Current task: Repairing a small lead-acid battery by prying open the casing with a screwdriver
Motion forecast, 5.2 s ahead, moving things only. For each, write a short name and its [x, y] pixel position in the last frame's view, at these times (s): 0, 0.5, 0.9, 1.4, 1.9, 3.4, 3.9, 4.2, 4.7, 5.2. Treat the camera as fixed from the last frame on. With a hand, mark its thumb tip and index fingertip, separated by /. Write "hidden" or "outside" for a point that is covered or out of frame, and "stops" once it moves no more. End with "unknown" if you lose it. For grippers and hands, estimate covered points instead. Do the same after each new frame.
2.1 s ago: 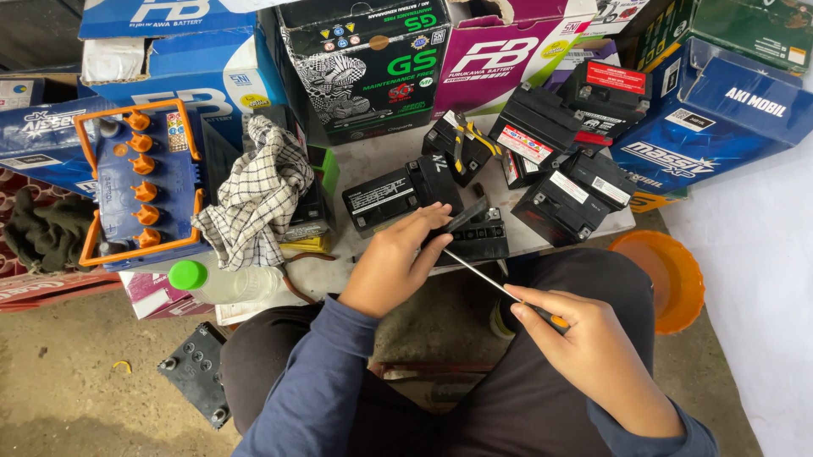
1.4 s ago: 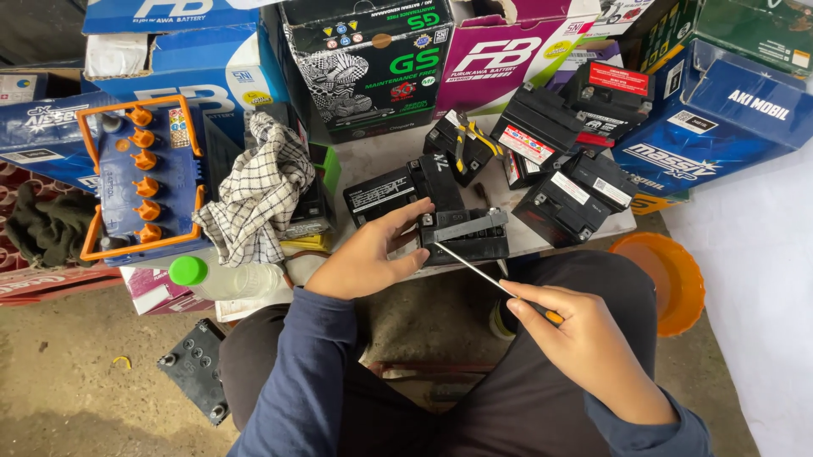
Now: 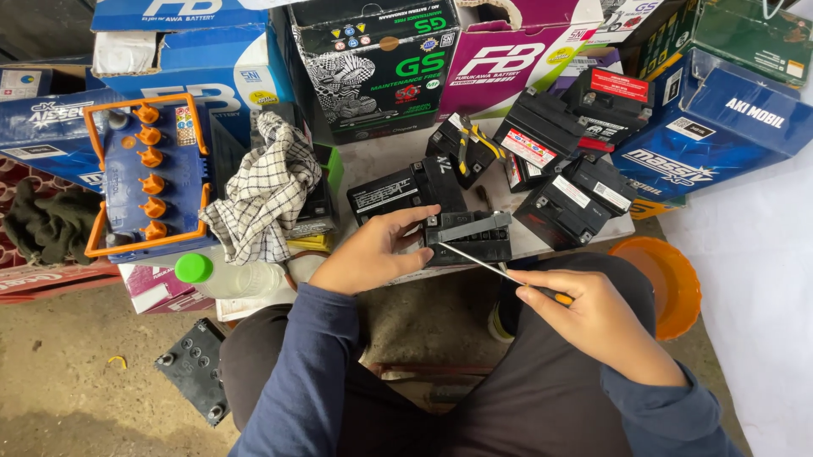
screwdriver with black and yellow handle: [506, 274] [504, 277] [504, 280] [505, 281] [513, 289] [497, 289] [507, 271] [505, 272] stops
black battery cover strip: [474, 227] [474, 227] [474, 227] [474, 227] [481, 220] [415, 208] [433, 204] [466, 218] stops
left hand: [431, 254]/[440, 209] [430, 252]/[444, 207] [432, 252]/[444, 206] [436, 250]/[441, 206] [464, 237]/[466, 218] [428, 222]/[433, 225] [442, 225]/[441, 213] [442, 258]/[437, 200] stops
right hand: [525, 293]/[508, 274] [520, 301]/[505, 270] [518, 299]/[505, 279] [519, 298]/[502, 278] [517, 299]/[503, 282] [507, 313]/[502, 286] [524, 291]/[505, 271] [521, 291]/[505, 271] [518, 280]/[503, 264] [518, 289]/[505, 274]

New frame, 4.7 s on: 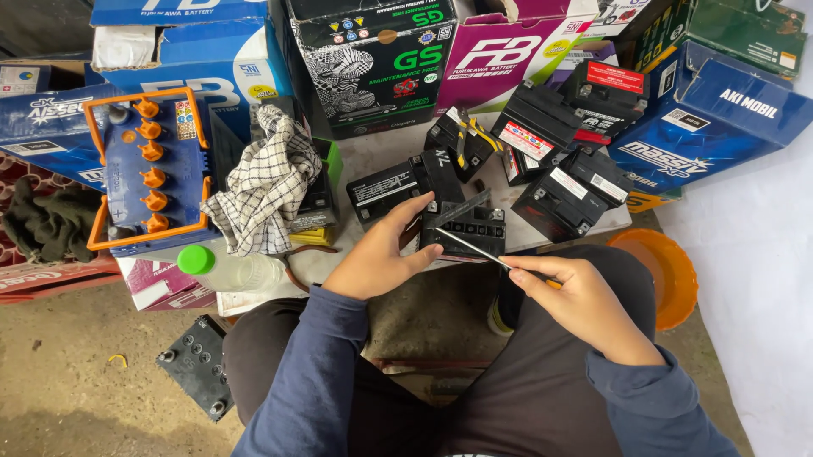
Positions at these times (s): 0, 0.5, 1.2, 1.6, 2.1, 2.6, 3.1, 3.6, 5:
screwdriver with black and yellow handle: [499, 261] [497, 265] [496, 266] [496, 265] [496, 264] [501, 268] [502, 273] [513, 267] [522, 237]
black battery cover strip: [461, 208] [461, 208] [461, 208] [461, 208] [461, 208] [467, 207] [448, 194] [462, 194] [453, 167]
left hand: [439, 250]/[434, 194] [439, 251]/[434, 196] [437, 252]/[433, 196] [437, 252]/[434, 197] [438, 247]/[432, 194] [441, 227]/[450, 209] [436, 219]/[439, 210] [442, 219]/[448, 207] [456, 186]/[459, 181]
right hand: [514, 270]/[499, 255] [514, 279]/[502, 266] [514, 281]/[498, 267] [516, 275]/[497, 262] [514, 274]/[497, 263] [513, 278]/[495, 264] [508, 281]/[496, 263] [528, 294]/[519, 269] [539, 251]/[523, 232]

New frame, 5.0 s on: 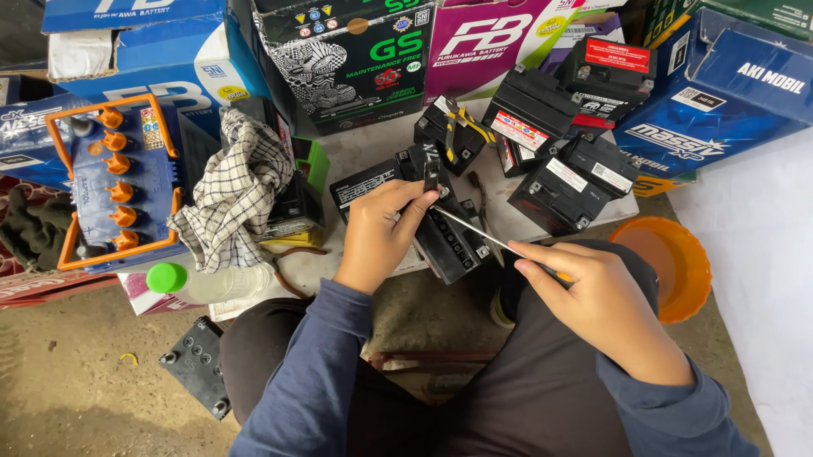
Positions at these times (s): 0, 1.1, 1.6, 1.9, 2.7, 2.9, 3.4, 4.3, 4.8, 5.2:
screwdriver with black and yellow handle: [506, 246] [492, 257] [481, 264] [486, 261] [505, 248] [509, 246] [497, 253] [494, 262] [479, 265] [472, 267]
black battery cover strip: [431, 170] [434, 176] [414, 165] [417, 161] [415, 158] [417, 157] [423, 163] [433, 171] [433, 205] [433, 205]
left hand: [434, 192]/[437, 186] [433, 197]/[435, 194] [420, 185]/[419, 207] [423, 183]/[422, 202] [424, 181]/[419, 204] [425, 182]/[423, 201] [431, 185]/[431, 199] [437, 193]/[442, 191] [412, 214]/[418, 164] [420, 227]/[414, 168]
right hand: [524, 261]/[507, 240] [502, 281]/[494, 256] [491, 291]/[486, 264] [502, 291]/[494, 263] [521, 269]/[509, 248] [524, 264]/[511, 246] [514, 276]/[503, 254] [505, 282]/[494, 262] [489, 290]/[483, 263] [480, 289]/[491, 277]

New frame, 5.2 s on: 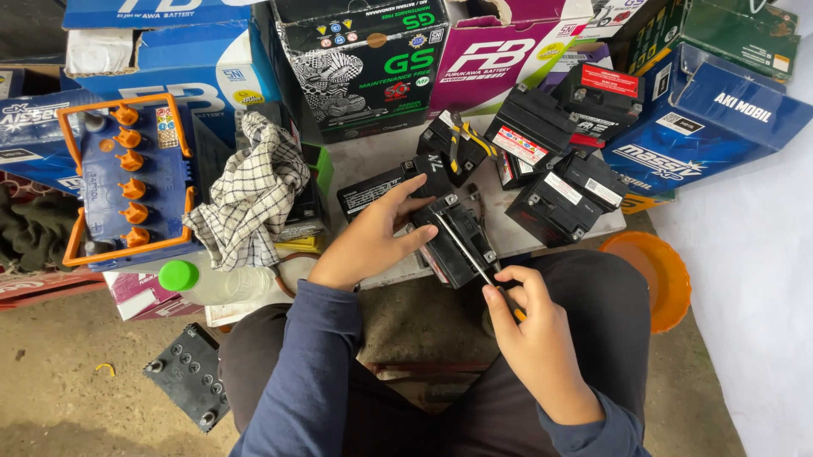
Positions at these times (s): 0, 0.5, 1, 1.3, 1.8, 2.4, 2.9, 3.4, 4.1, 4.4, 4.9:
left hand: [434, 232]/[426, 175] [433, 231]/[431, 184] [433, 232]/[436, 183] [441, 222]/[453, 207] [443, 216]/[449, 208] [434, 221]/[439, 169] [438, 213]/[449, 200] [439, 211]/[448, 204] [439, 210]/[445, 191] stops
right hand: [489, 293]/[499, 282] [486, 294]/[490, 291] [488, 292]/[482, 301] [490, 294]/[485, 297] [504, 297]/[506, 295] [490, 291]/[489, 293] [492, 290]/[486, 297] [497, 291]/[497, 289] [497, 295]/[494, 296] [492, 293]/[497, 287] [492, 287]/[486, 293]

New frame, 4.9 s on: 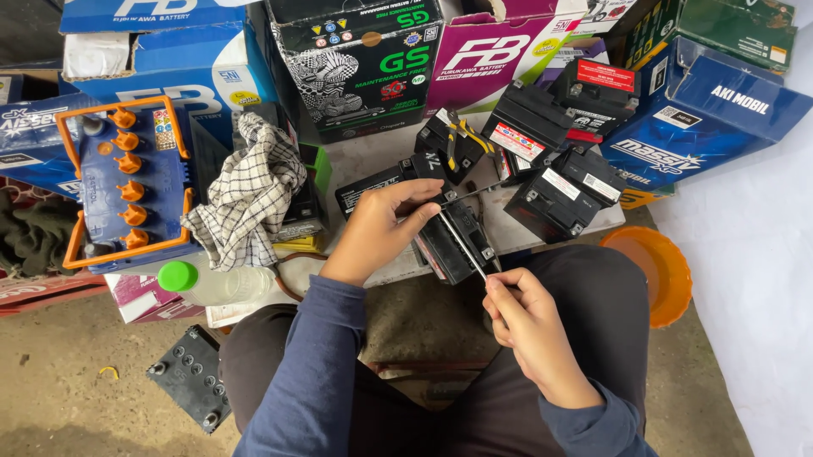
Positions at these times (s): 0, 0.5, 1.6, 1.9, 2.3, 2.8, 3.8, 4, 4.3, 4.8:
screwdriver with black and yellow handle: [481, 272] [506, 267] [476, 171] [489, 181] [501, 191] [484, 185] [540, 205] [543, 195] [490, 192] [479, 192]
small black lead-acid battery with exposed cells: [452, 240] [452, 239] [456, 230] [451, 225] [456, 223] [451, 225] [463, 218] [467, 221] [472, 221] [465, 222]
black battery cover strip: [470, 193] hidden hidden hidden hidden [463, 224] [455, 226] [457, 228] stops
left hand: [438, 207]/[444, 184] [438, 210]/[444, 178] [457, 286]/[441, 162] [438, 272]/[438, 169] [474, 278]/[434, 177] [439, 261]/[448, 189] [473, 224]/[479, 213] [476, 227]/[484, 214] stops
right hand: [491, 283]/[486, 289] [523, 294]/[522, 287] [480, 190]/[473, 189] [487, 203]/[482, 202] [493, 213]/[492, 212] [493, 212]/[487, 191] [555, 224]/[549, 209] [549, 219]/[540, 205] [500, 223]/[494, 197] [495, 227]/[489, 215]

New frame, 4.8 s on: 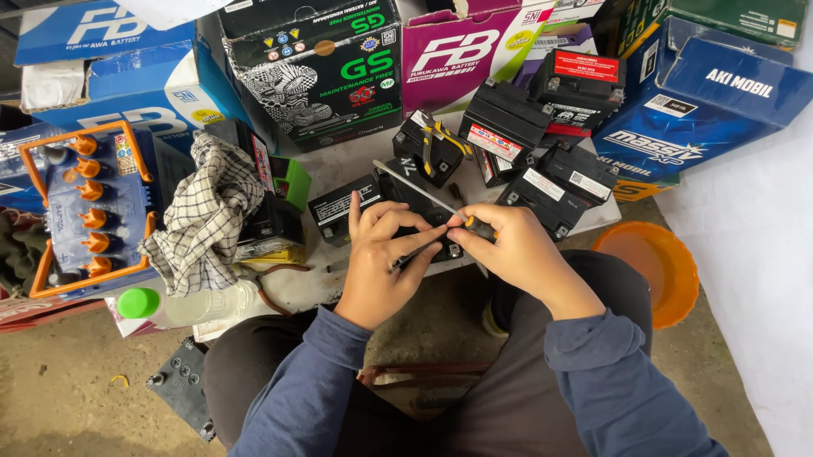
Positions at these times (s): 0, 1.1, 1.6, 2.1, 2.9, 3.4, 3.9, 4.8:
screwdriver with black and yellow handle: [442, 204] [454, 197] [458, 198] [459, 208] [462, 201] [464, 200] [465, 203] [454, 213]
black battery cover strip: [419, 249] [424, 249] [430, 252] [427, 254] [435, 258] [437, 258] [437, 262] [441, 271]
left hand: [440, 245]/[446, 230] [442, 248]/[447, 231] [452, 257]/[450, 235] [451, 250]/[452, 234] [458, 265]/[451, 239] [459, 265]/[453, 241] [458, 266]/[455, 245] [457, 260]/[457, 238]
right hand: [460, 240]/[454, 227] [461, 245]/[459, 232] [462, 248]/[463, 237] [466, 253]/[460, 233] [464, 254]/[466, 238] [464, 257]/[466, 239] [461, 257]/[466, 241] [465, 253]/[455, 236]

